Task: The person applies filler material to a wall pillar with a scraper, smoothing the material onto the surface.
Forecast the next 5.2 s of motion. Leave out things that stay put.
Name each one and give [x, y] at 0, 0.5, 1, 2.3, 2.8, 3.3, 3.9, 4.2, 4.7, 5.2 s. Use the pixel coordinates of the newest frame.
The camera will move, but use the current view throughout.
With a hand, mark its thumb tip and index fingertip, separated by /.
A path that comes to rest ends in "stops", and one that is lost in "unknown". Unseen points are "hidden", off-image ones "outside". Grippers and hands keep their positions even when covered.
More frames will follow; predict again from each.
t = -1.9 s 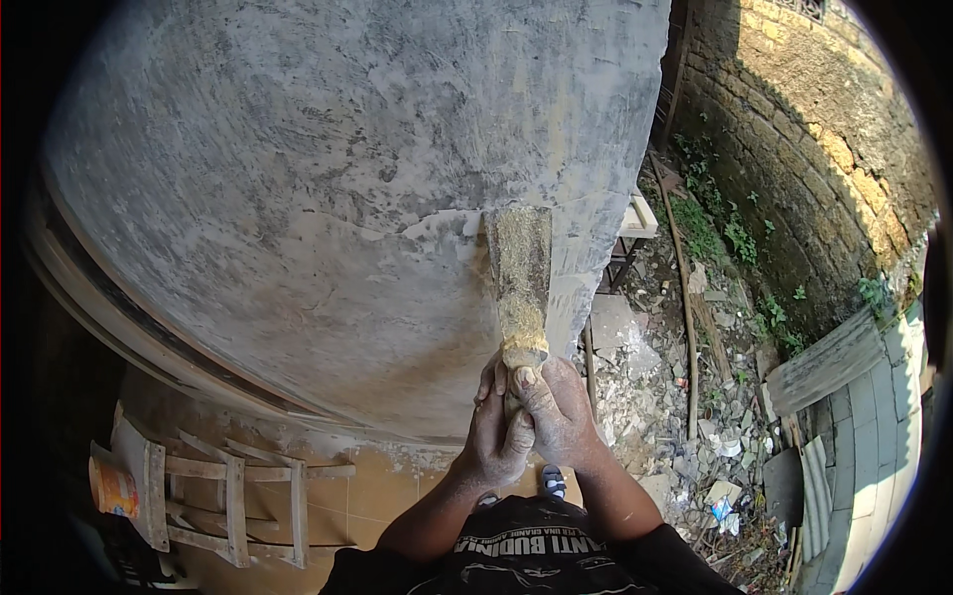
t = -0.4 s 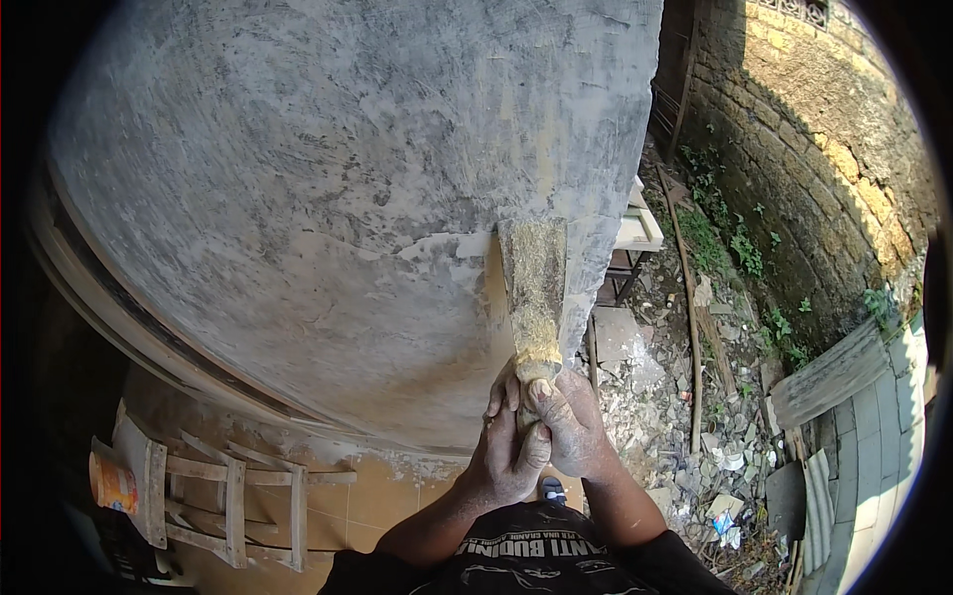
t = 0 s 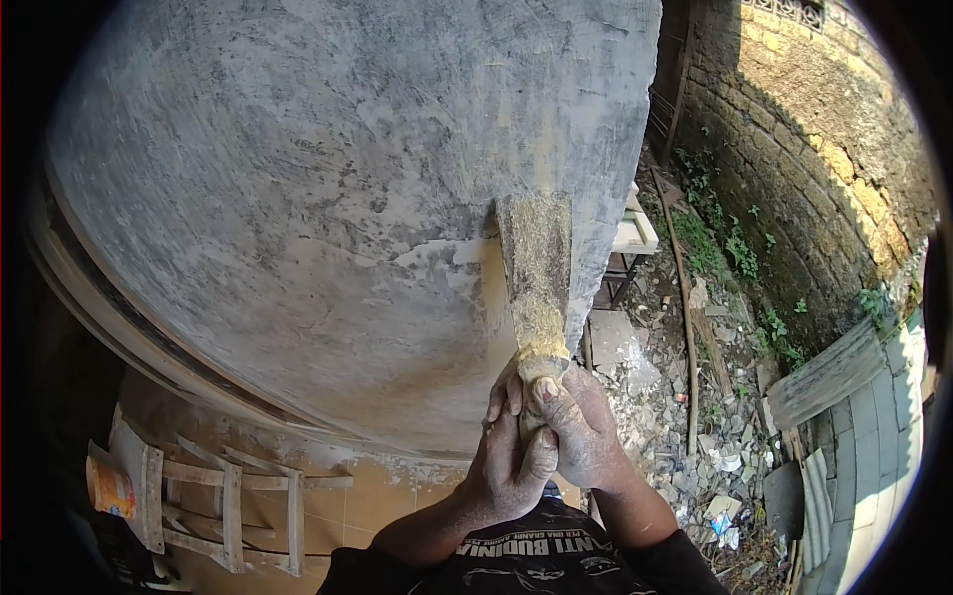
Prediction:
metal scraper with plaster-covered handle: [541, 315] [543, 340] [550, 302] [562, 293] [553, 305] [516, 278] [514, 260] [549, 240] [601, 198] [553, 377]
left hand: [555, 444]/[537, 373] [560, 460]/[531, 384] [568, 450]/[532, 368] [573, 440]/[550, 363] [574, 450]/[537, 357] [534, 433]/[516, 356] [526, 419]/[513, 334] [553, 410]/[532, 318] [604, 371]/[572, 291] [530, 450]/[533, 447]
right hand: [534, 391]/[507, 399] [538, 408]/[510, 407] [550, 386]/[510, 401] [554, 387]/[530, 398] [553, 385]/[523, 395] [514, 372]/[483, 381] [491, 371]/[477, 352] [543, 331]/[498, 331] [609, 289]/[541, 326] [539, 426]/[520, 428]

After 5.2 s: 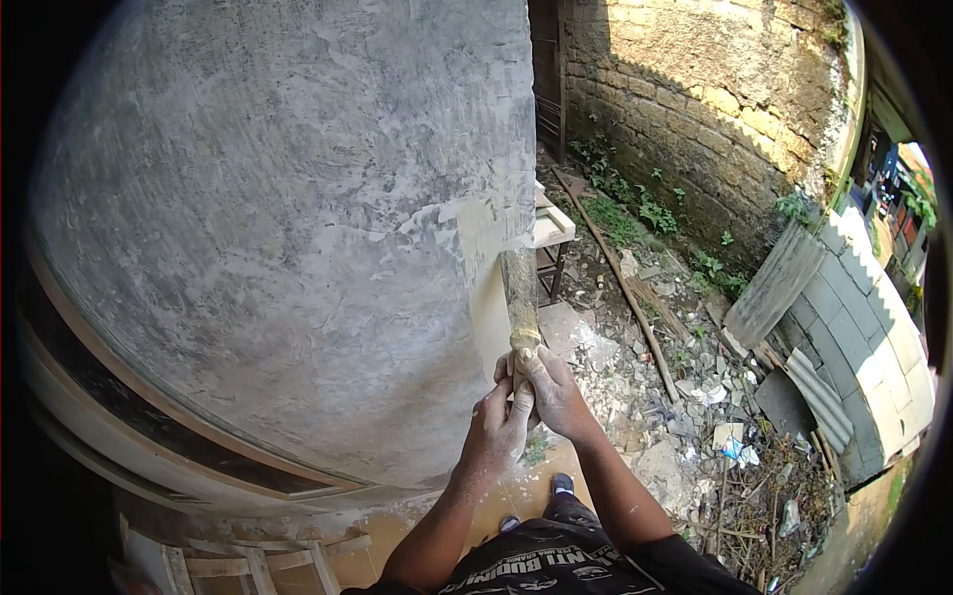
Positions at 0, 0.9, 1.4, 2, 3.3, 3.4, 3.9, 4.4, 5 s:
metal scraper with plaster-covered handle: [523, 318] [533, 320] [531, 319] [527, 309] [519, 295] [520, 303] [528, 294] [531, 291] [533, 264]
left hand: [527, 386]/[529, 391] [485, 292]/[553, 284] [482, 288]/[544, 282] [478, 285]/[540, 277] [472, 269]/[538, 268] [471, 275]/[537, 272] [483, 269]/[545, 265] [489, 262]/[548, 263] [489, 235]/[552, 229]
right hand: [528, 354]/[513, 368] [560, 358]/[539, 358] [552, 384]/[545, 356] [535, 378]/[562, 350] [526, 377]/[556, 349] [526, 378]/[555, 352] [536, 374]/[566, 350] [540, 367]/[567, 343] [548, 348]/[575, 320]

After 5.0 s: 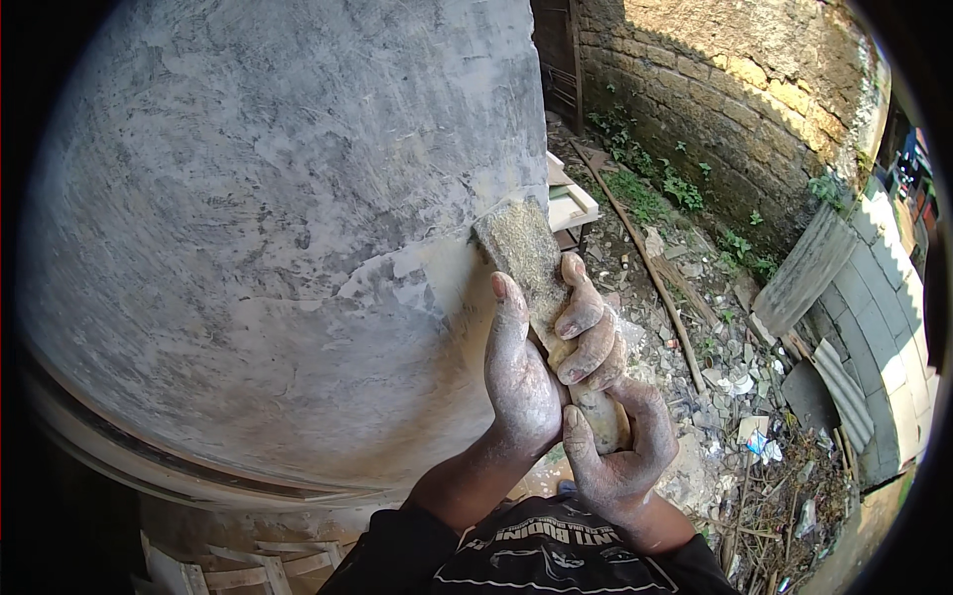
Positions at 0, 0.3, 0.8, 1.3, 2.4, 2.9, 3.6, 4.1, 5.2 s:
metal scraper with plaster-covered handle: [549, 315] [552, 313] [549, 322] [539, 317] [531, 303] [528, 343] [523, 355] [517, 335] [510, 370]
left hand: [484, 277]/[578, 269] [484, 274]/[582, 263] [476, 287]/[575, 269] [461, 286]/[559, 274] [451, 267]/[549, 254] [464, 310]/[550, 304] [458, 317]/[545, 315] [439, 294]/[536, 290] [448, 337]/[530, 347]
right hand: [568, 421]/[605, 384] [573, 415]/[612, 380] [576, 419]/[611, 384] [570, 415]/[607, 380] [568, 402]/[600, 363] [555, 422]/[586, 392] [544, 434]/[577, 407] [548, 446]/[578, 401] [539, 469]/[574, 434]

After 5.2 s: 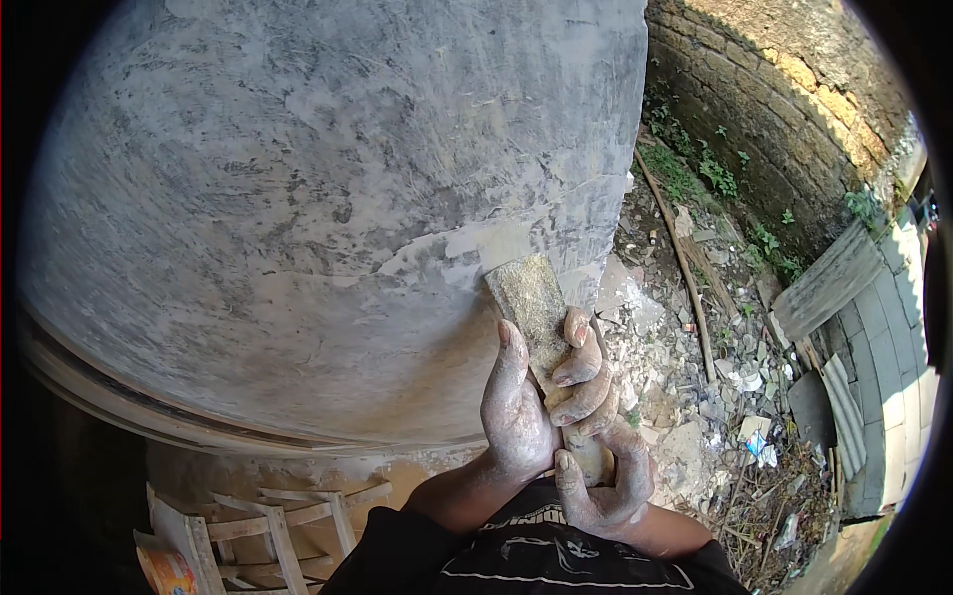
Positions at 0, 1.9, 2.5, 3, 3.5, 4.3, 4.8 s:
metal scraper with plaster-covered handle: [549, 357] [523, 372] [541, 363] [547, 338] [524, 357] [532, 333] [544, 325]
left hand: [489, 318]/[576, 339] [475, 323]/[546, 345] [493, 313]/[568, 335] [478, 288]/[572, 314] [464, 310]/[548, 334] [468, 290]/[566, 306] [404, 396]/[428, 371]
right hand: [562, 457]/[603, 428] [530, 460]/[569, 437] [545, 456]/[587, 433] [546, 448]/[592, 421] [528, 454]/[569, 429] [527, 428]/[567, 406] [549, 414]/[583, 377]

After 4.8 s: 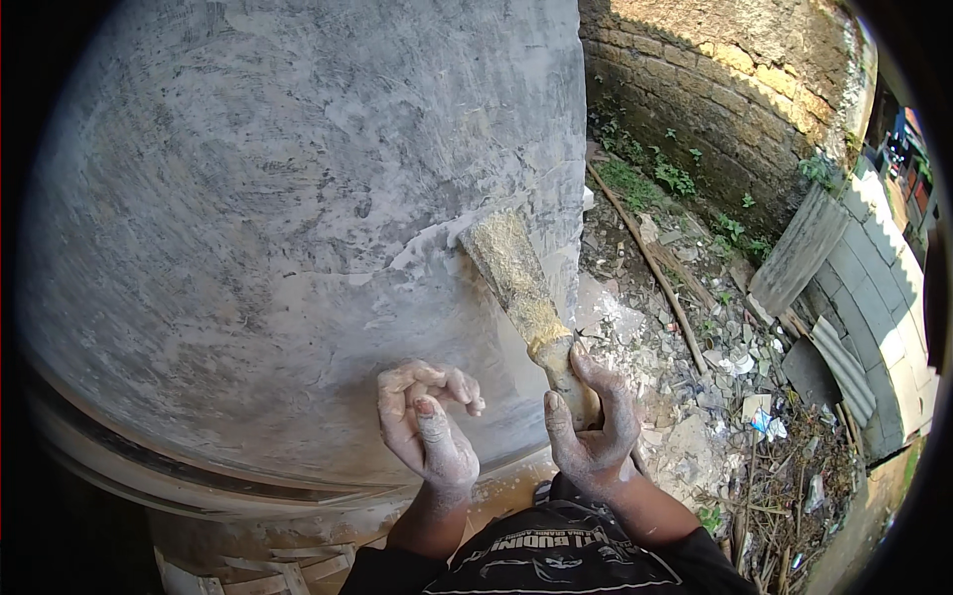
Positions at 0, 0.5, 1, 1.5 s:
metal scraper with plaster-covered handle: [536, 317] [601, 321] [592, 299] [588, 357]
left hand: [421, 394]/[438, 372] [352, 412]/[363, 416] [356, 416]/[367, 413] [358, 408]/[369, 407]
right hand: [556, 399]/[581, 357] [634, 359]/[604, 361] [614, 315]/[599, 308] [602, 388]/[593, 380]

